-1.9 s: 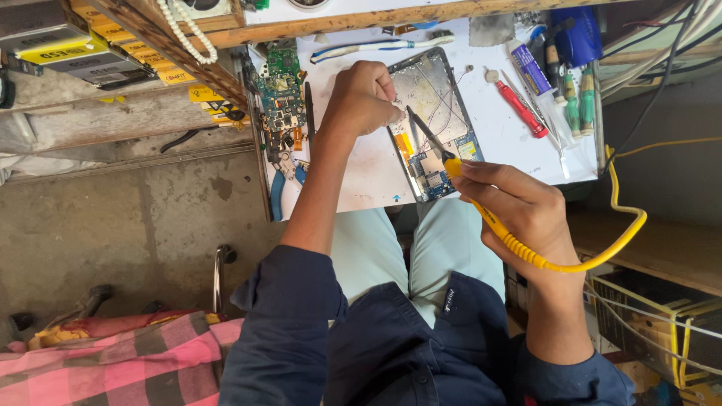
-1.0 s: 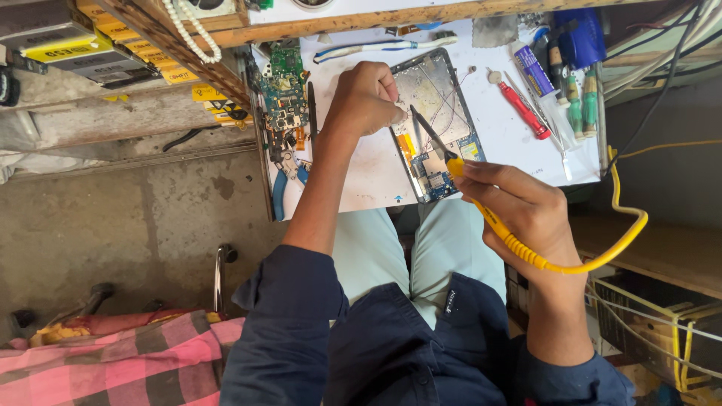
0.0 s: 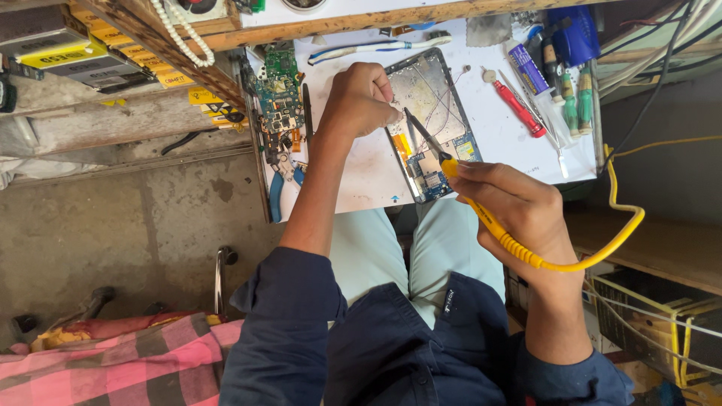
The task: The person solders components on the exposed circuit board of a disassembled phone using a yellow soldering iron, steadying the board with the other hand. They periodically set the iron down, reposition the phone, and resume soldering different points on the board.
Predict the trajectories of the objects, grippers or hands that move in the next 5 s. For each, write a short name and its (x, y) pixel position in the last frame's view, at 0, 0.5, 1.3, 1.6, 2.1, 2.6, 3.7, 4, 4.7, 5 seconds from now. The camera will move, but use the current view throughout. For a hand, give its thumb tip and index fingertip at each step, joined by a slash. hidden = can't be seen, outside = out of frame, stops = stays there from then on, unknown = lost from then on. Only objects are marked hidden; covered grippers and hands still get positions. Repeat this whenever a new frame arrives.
yellow soldering iron: (473, 198) (476, 197) (473, 200) (474, 201) (473, 201) (487, 202) (478, 203) (474, 203) (470, 205) (467, 205)
right hand: (478, 208)/(456, 180) (484, 203)/(460, 176) (487, 209)/(458, 181) (487, 210)/(459, 183) (486, 213)/(458, 183) (487, 199)/(474, 179) (485, 204)/(464, 181) (484, 205)/(461, 184) (482, 207)/(458, 188) (477, 209)/(454, 191)

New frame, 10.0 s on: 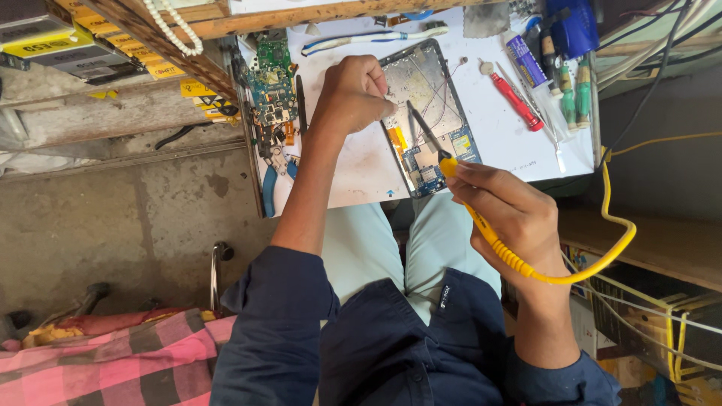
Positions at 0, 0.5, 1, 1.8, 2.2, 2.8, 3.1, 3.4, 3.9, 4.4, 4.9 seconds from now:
yellow soldering iron: (468, 202) (467, 204) (489, 205) (530, 225) (537, 230) (536, 229) (528, 228) (525, 231) (512, 240) (507, 242) (503, 241)
left hand: (391, 109)/(379, 95) (391, 110)/(379, 94) (392, 108)/(379, 93) (393, 125)/(394, 121) (395, 137)/(397, 132) (398, 140)/(398, 135) stops
right hand: (470, 200)/(457, 181) (474, 204)/(456, 186) (488, 198)/(477, 176) (509, 220)/(520, 207) (512, 220)/(530, 210) (514, 220)/(528, 208) (503, 222)/(518, 209) (501, 224)/(516, 211) (490, 235)/(504, 221) (495, 238)/(493, 225) (486, 237)/(488, 224)

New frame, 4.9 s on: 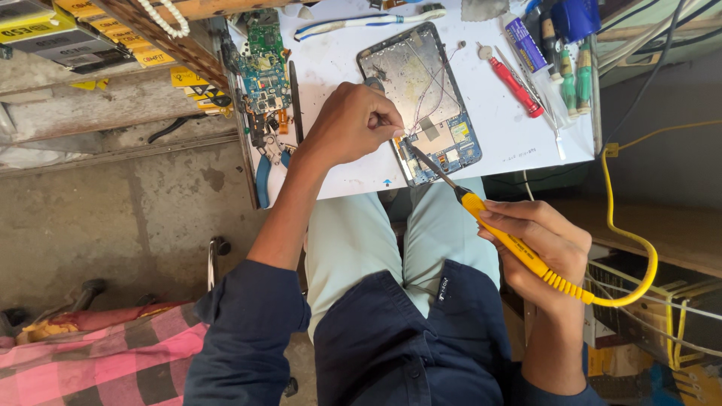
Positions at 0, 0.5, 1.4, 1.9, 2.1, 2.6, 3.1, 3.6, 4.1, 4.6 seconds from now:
left hand: (396, 132)/(398, 125) (396, 132)/(399, 125) (395, 131)/(398, 125) (396, 131)/(398, 124) (396, 131)/(397, 125) (397, 130)/(398, 124) (392, 112)/(391, 111) stops

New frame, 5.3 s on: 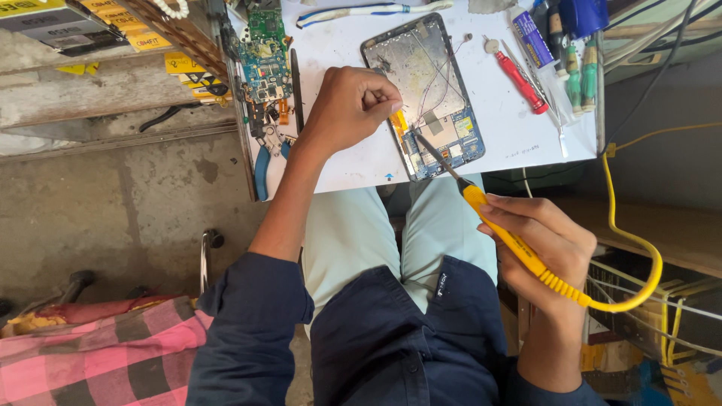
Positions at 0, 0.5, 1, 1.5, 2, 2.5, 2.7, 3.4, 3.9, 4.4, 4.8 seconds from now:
yellow soldering iron: (501, 224) (500, 227) (501, 229) (503, 229) (501, 226) (501, 222) (501, 221) (498, 227) (497, 226) (495, 226) (540, 218)
right hand: (490, 224)/(489, 206) (488, 226)/(488, 209) (496, 227)/(488, 209) (496, 228)/(488, 209) (484, 227)/(485, 203) (482, 222)/(485, 199) (479, 220)/(484, 198) (482, 227)/(484, 204) (482, 225)/(482, 202) (479, 224)/(484, 206) (522, 208)/(535, 196)

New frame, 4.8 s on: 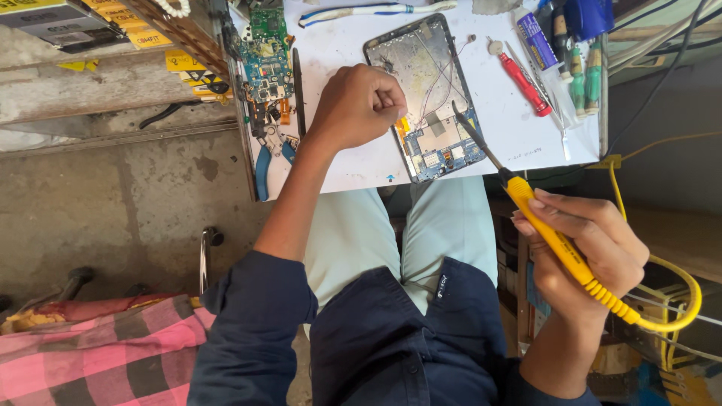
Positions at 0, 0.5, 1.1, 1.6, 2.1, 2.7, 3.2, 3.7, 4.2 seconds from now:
yellow soldering iron: (543, 222) (523, 229) (513, 234) (506, 233) (504, 231) (501, 230) (500, 229) (495, 234) (503, 239)
left hand: (399, 111)/(399, 109) (400, 124)/(401, 118) stops
right hand: (524, 212)/(538, 200) (501, 220)/(517, 206) (496, 231)/(500, 212) (492, 227)/(494, 212) (488, 229)/(490, 213) (501, 234)/(487, 211) (496, 232)/(483, 211) (494, 235)/(483, 215) (510, 246)/(493, 216)

